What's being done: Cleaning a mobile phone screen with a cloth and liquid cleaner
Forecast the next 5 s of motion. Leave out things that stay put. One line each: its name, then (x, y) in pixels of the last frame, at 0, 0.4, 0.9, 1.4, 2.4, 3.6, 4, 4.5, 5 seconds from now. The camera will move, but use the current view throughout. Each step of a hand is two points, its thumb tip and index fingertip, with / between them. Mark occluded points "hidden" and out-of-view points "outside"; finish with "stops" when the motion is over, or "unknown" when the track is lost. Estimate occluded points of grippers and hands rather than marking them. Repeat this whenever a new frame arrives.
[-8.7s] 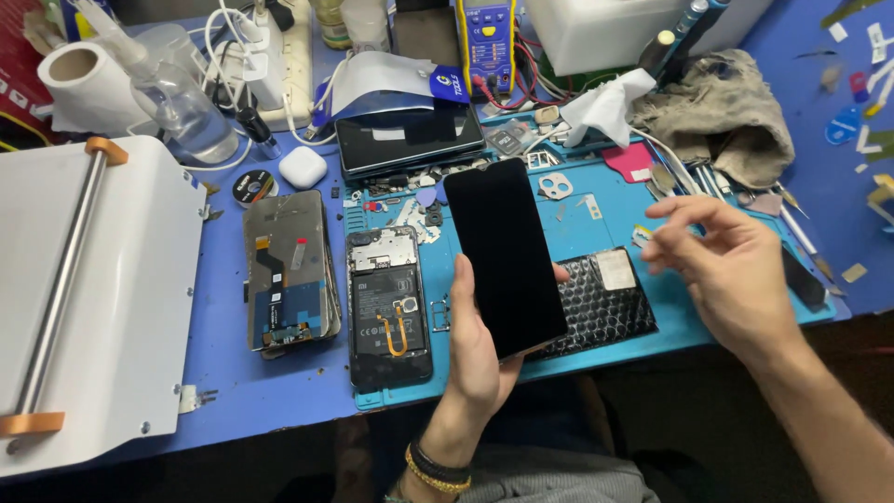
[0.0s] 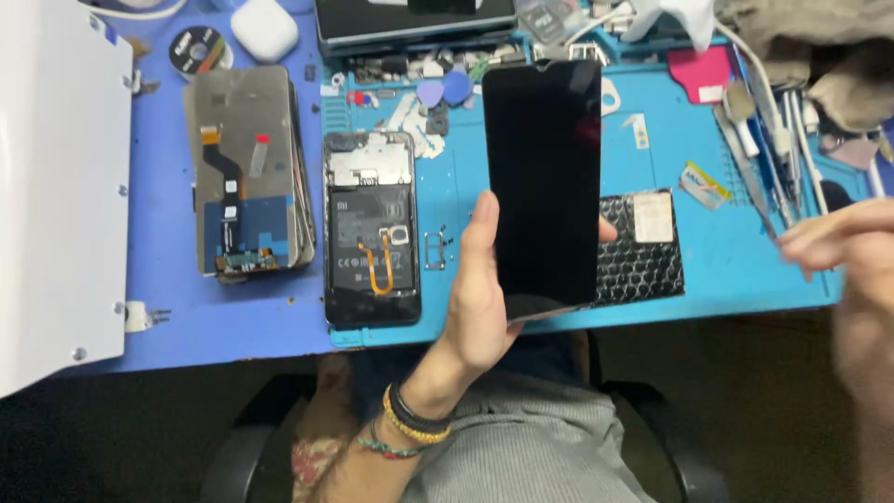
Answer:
black phone display panel: (545, 189) (545, 203) (559, 215) (534, 192) (632, 211) (576, 259) stops
white cleaning cloth: (673, 20) (673, 20) (673, 20) (673, 20) (673, 20) (673, 20) (673, 20) (747, 220) (563, 360)
left hand: (486, 196)/(604, 230) (495, 203)/(601, 224) (498, 204)/(613, 240) (474, 185)/(607, 212) (557, 213)/(567, 145) (474, 415)/(484, 402) (527, 402)/(533, 384) (632, 480)/(675, 412) (565, 393)/(554, 310)
right hand: (865, 239)/(805, 261) (614, 207)/(635, 137) (616, 73)/(617, 93) (643, 128)/(628, 101) (664, 161)/(622, 137) (529, 345)/(492, 247) (688, 64)/outside (818, 186)/(808, 174) (575, 367)/(549, 340)

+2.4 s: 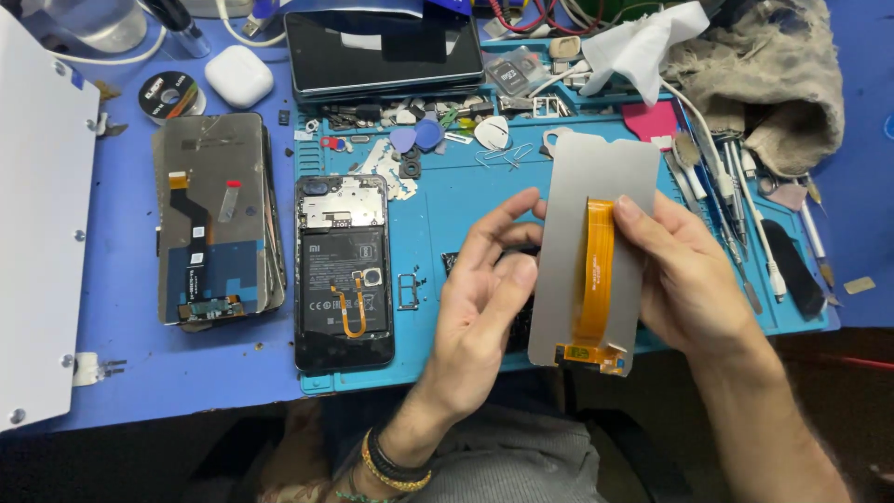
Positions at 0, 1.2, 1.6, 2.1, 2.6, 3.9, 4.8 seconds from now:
black phone display panel: (596, 251) (546, 299) stops
white cleaning cloth: (643, 47) (643, 47) (643, 47) (699, 272) (535, 413) outside outside
clear spray bottle: (101, 21) (101, 21) (101, 21) (101, 21) (101, 21) hidden outside
left hand: (525, 263)/(533, 196) (449, 465)/(459, 451) (502, 450)/(508, 431) outside/(640, 474) (538, 443)/(524, 361) outside/(164, 491) outside
right hand: (622, 209)/(584, 185) (503, 390)/(464, 293) (639, 121)/(688, 16) (756, 241)/(747, 229) (548, 411)/(522, 383) unknown

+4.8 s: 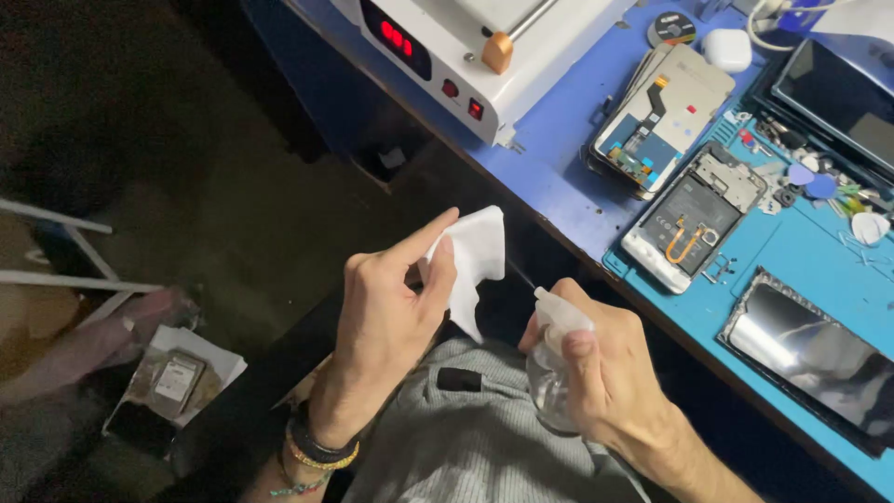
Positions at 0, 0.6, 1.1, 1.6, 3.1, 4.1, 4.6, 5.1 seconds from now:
black phone display panel: (814, 361) (814, 361) (814, 361) (814, 361) (858, 358) (824, 349) (828, 353) (820, 351)
white cleaning cloth: (471, 261) (509, 247) (477, 268) hidden outside outside outside outside
clear spray bottle: (557, 363) (890, 37) outside outside hidden hidden hidden hidden
left hand: (449, 245)/(458, 212) (486, 207)/(502, 192) (453, 248)/(458, 237) unknown
right hand: (581, 333)/(527, 353) outside outside outside outside outside outside outside

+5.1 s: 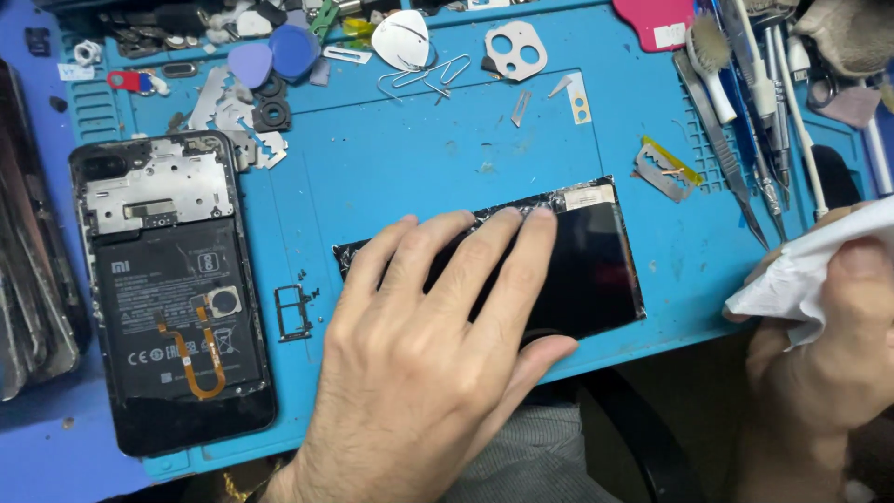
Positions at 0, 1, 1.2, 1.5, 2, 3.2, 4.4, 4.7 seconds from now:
black phone display panel: (496, 282) (496, 285) (493, 287) (489, 279) (480, 274) (484, 287) (467, 290) (463, 293)
white cleaning cloth: (806, 275) (761, 362) (691, 337) (642, 331) (616, 287) (622, 245) (613, 283) (613, 235)
left hand: (574, 336)/(545, 210) (578, 343)/(514, 228) (572, 335)/(515, 230) (584, 320)/(515, 228) (573, 319)/(514, 221) (532, 345)/(467, 233) (504, 330)/(393, 261) (491, 343)/(395, 270)
right hand: (858, 252)/(826, 229) (741, 400)/(777, 316) (703, 418)/(660, 330) (637, 378)/(596, 309) (637, 338)/(587, 261) (654, 334)/(578, 259) (641, 328)/(552, 264) (655, 299)/(547, 242)

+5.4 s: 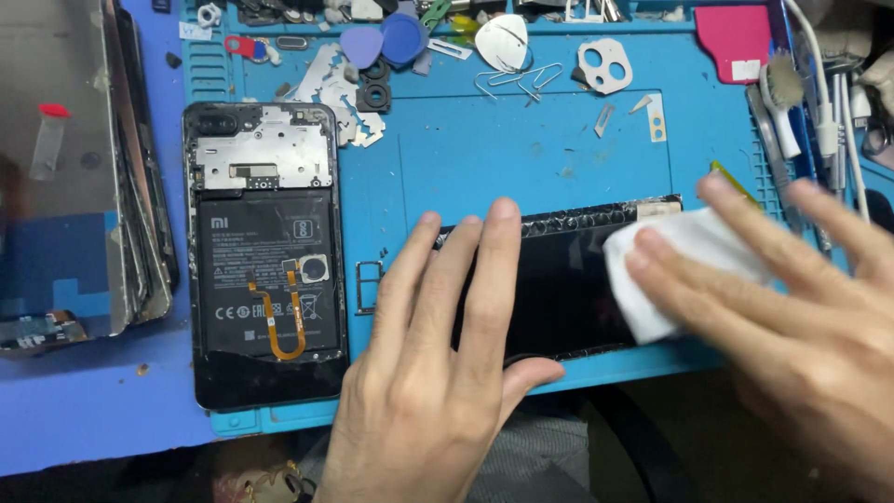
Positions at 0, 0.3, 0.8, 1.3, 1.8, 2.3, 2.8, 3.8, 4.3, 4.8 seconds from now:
white cleaning cloth: (677, 272) (681, 255) (693, 262) (711, 297) (688, 276) (656, 245) (608, 244) (591, 264) (610, 259) (584, 286)
left hand: (569, 377)/(507, 214) (577, 349)/(529, 278) (532, 370)/(539, 355) (522, 369)/(531, 367) (505, 380)/(529, 367) (513, 378)/(527, 369) (516, 368)/(524, 356) (518, 362)/(523, 349) (515, 365)/(525, 351) (513, 370)/(529, 350)
right hand: (721, 323)/(618, 256) (727, 325)/(626, 260) (720, 341)/(633, 272) (778, 368)/(662, 306) (776, 380)/(644, 289) (723, 317)/(615, 260) (702, 306)/(575, 241) (645, 308)/(561, 251) (657, 324)/(570, 240) (627, 340)/(555, 266)

